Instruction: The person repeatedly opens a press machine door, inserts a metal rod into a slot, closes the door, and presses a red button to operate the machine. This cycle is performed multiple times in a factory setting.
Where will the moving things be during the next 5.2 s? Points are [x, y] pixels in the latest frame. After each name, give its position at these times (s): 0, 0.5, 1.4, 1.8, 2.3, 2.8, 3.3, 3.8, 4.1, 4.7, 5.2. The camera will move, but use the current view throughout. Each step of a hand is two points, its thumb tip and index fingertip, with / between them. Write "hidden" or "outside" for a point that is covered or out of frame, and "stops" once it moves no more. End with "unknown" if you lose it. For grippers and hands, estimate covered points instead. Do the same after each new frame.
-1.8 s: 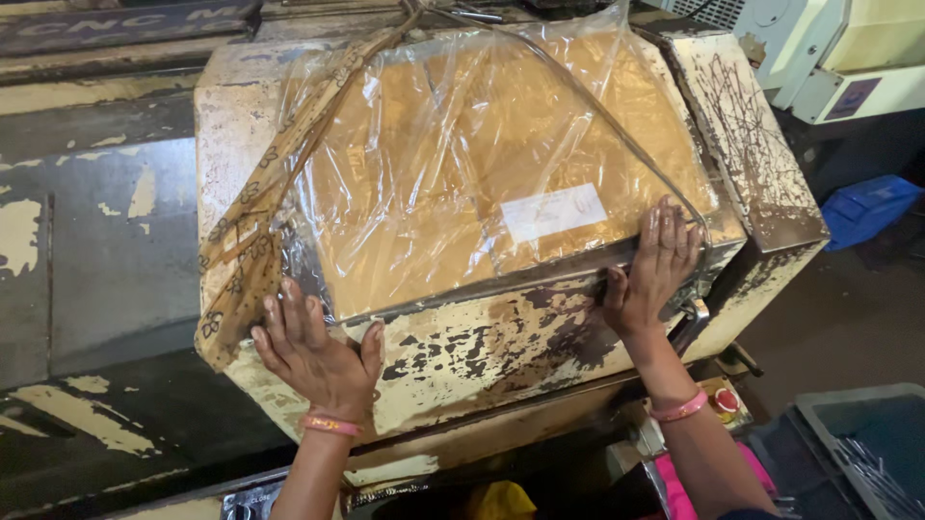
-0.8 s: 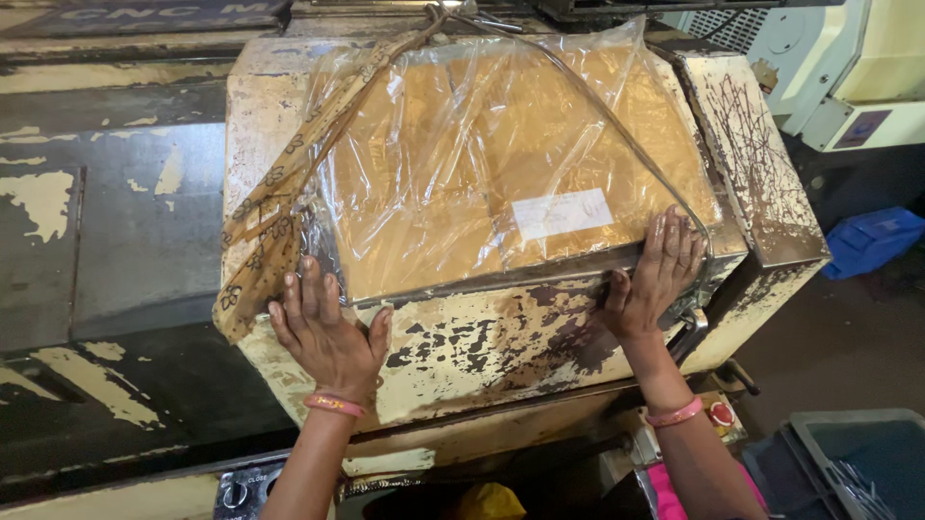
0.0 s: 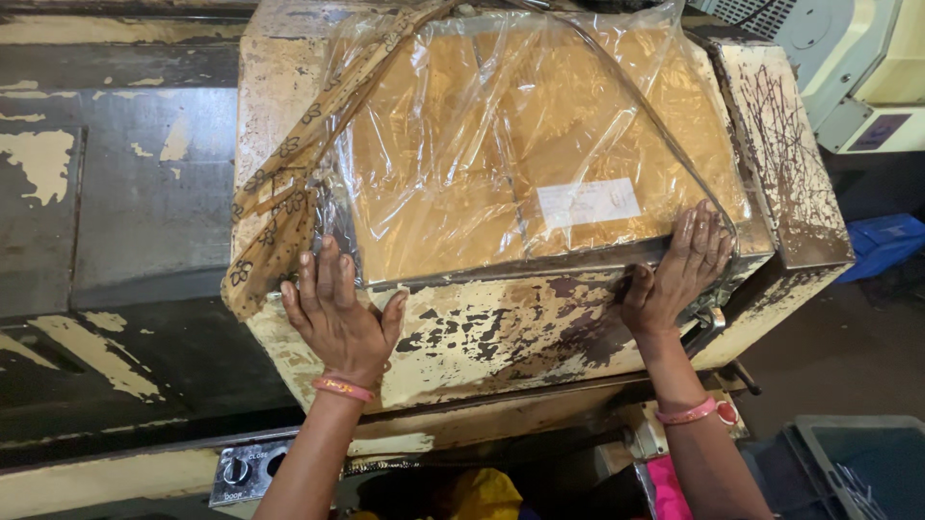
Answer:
sliding machine door with peeling cream paint: [499, 217] [499, 217] [499, 217] [499, 217] [499, 217] [499, 217] [525, 245] [541, 271] [504, 277] [311, 300] [290, 282]
thin steel rod: hidden hidden hidden hidden hidden hidden hidden [742, 430] [732, 385] [587, 295] [498, 199]
left hand: [400, 289]/[345, 255] [391, 286]/[335, 249] [365, 276]/[314, 240] [539, 332]/[523, 299] [655, 352]/[659, 315] [709, 323]/[702, 314] [695, 320]/[690, 316] [684, 317]/[676, 326] [618, 310]/[612, 324] [399, 378]/[408, 396] [400, 380]/[412, 401]
right hand: [648, 262]/[690, 208] [639, 259]/[684, 209] [629, 249]/[673, 199] [625, 253]/[668, 211] [753, 382]/[745, 373] [715, 493]/[714, 482] [710, 484]/[704, 473] [741, 438]/[739, 422] [738, 388]/[724, 364] [585, 307]/[580, 302] [492, 195]/[483, 194]

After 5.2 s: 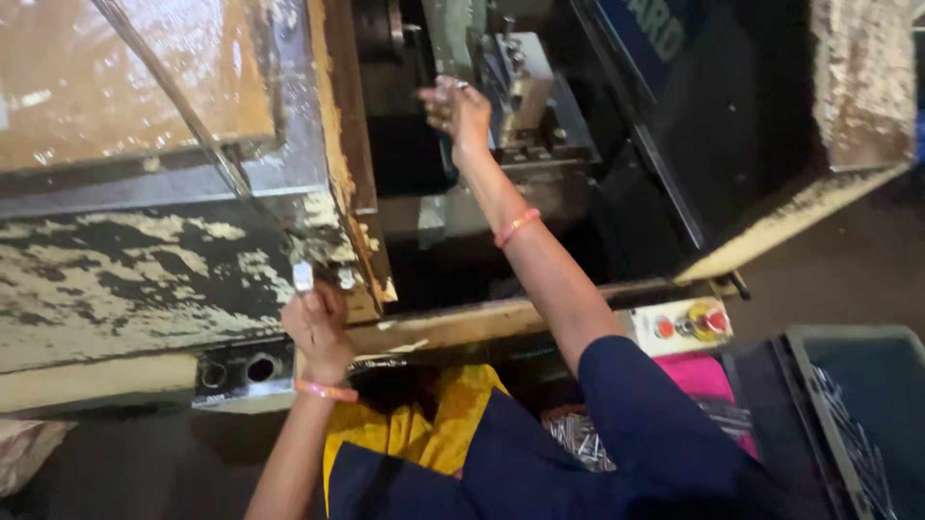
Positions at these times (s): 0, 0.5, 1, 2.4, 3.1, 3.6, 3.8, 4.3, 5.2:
sliding machine door with peeling cream paint: [166, 181] [141, 150] [163, 141] [159, 173] [128, 174] [128, 174] [128, 174] [128, 174] [316, 245]
thin steel rod: [455, 87] [438, 35] [447, 64] hidden hidden hidden hidden [405, 24] hidden
left hand: [307, 294]/[334, 315] [299, 322]/[330, 329] [297, 330]/[327, 333] [313, 306]/[331, 303] [186, 413]/[192, 427] [210, 409]/[208, 412] [203, 416]/[190, 420] [261, 346]/[241, 337] [342, 317]/[276, 274]
right hand: [448, 82]/[438, 81] [428, 19]/[435, 13] [462, 18]/[443, 28] [397, 46]/[391, 53] [405, 26]/[392, 37] [391, 22]/[370, 28] [392, 21]/[375, 24] [419, 70]/[412, 69] [826, 354]/[832, 339]

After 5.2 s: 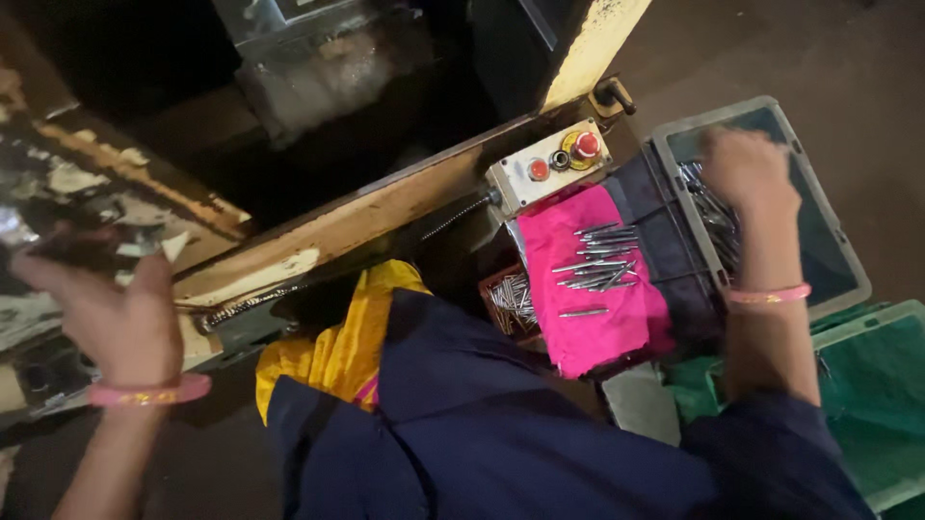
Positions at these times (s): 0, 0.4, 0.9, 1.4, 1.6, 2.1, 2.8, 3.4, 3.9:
sliding machine door with peeling cream paint: [79, 195] [180, 159] [250, 113] outside stops
left hand: [160, 272]/[42, 246] [367, 203]/[278, 145] [539, 136]/[491, 49] [277, 106]/[235, 40] outside outside outside outside outside
right hand: [705, 162]/[710, 145] [552, 226]/[542, 209] [550, 222]/[547, 211] [483, 65]/outside outside outside outside outside outside

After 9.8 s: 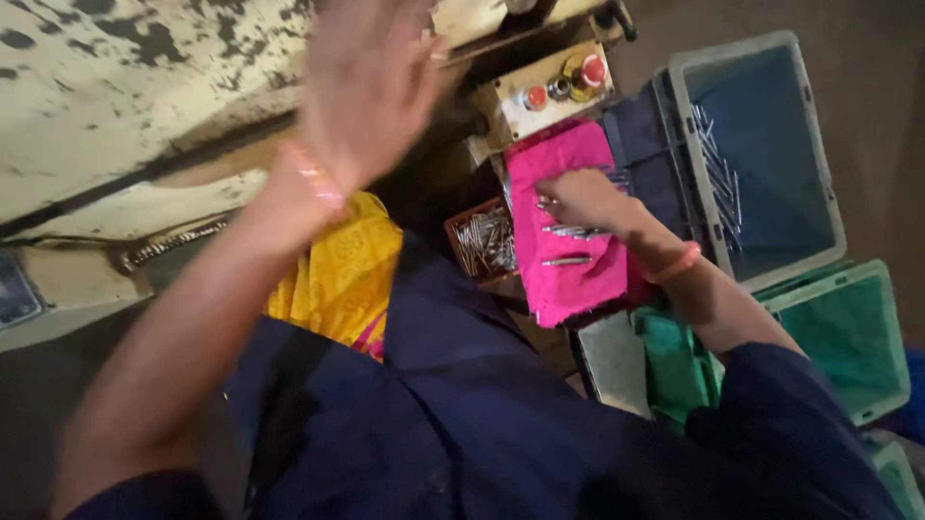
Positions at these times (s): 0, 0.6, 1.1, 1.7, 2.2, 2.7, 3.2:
sliding machine door with peeling cream paint: [188, 79] [204, 28] outside outside outside outside outside
thin steel rod: hidden [576, 134] [509, 53] outside outside outside outside
left hand: [410, 62]/[400, 9] outside [248, 24]/[269, 21] [35, 121]/[88, 149] [90, 171]/[126, 188] [68, 182]/[98, 180] [81, 198]/[110, 195]
right hand: [552, 204]/[548, 196] [586, 141]/[577, 128] [537, 39]/[511, 36] outside outside outside outside

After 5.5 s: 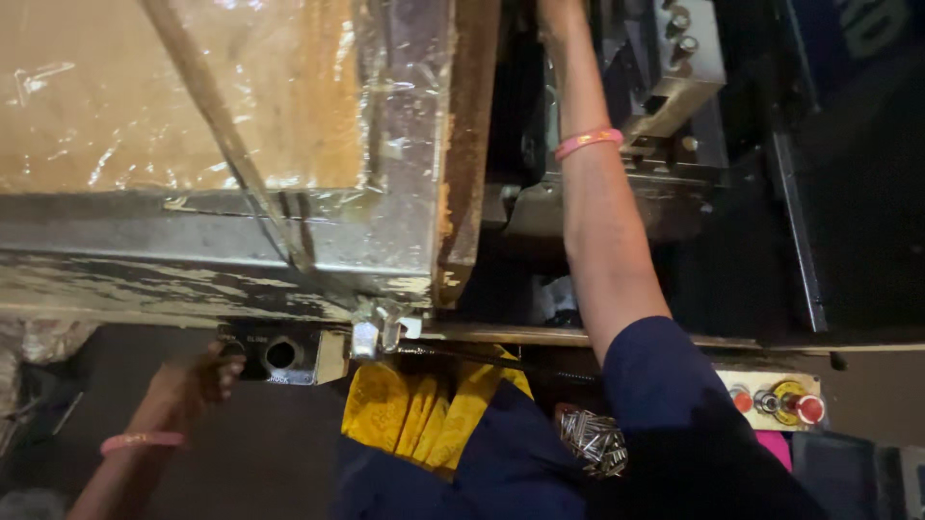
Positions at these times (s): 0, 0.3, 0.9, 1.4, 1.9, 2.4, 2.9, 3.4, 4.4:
sliding machine door with peeling cream paint: [231, 166] [231, 166] [231, 166] [357, 210] [416, 254] [524, 263] [536, 243] [550, 177] [550, 177]
left hand: [216, 341]/[234, 355] [235, 336]/[246, 353] [282, 318]/[254, 299] [420, 320]/[381, 272] [418, 336]/[397, 275] [674, 382]/[659, 302] [799, 395]/[842, 317] [531, 211]/[490, 124] [336, 171]/[228, 135]
right hand: outside outside outside [664, 248]/[650, 248] outside [726, 460]/[740, 386] [730, 453]/[732, 424] [792, 272]/[919, 233] [806, 260]/outside

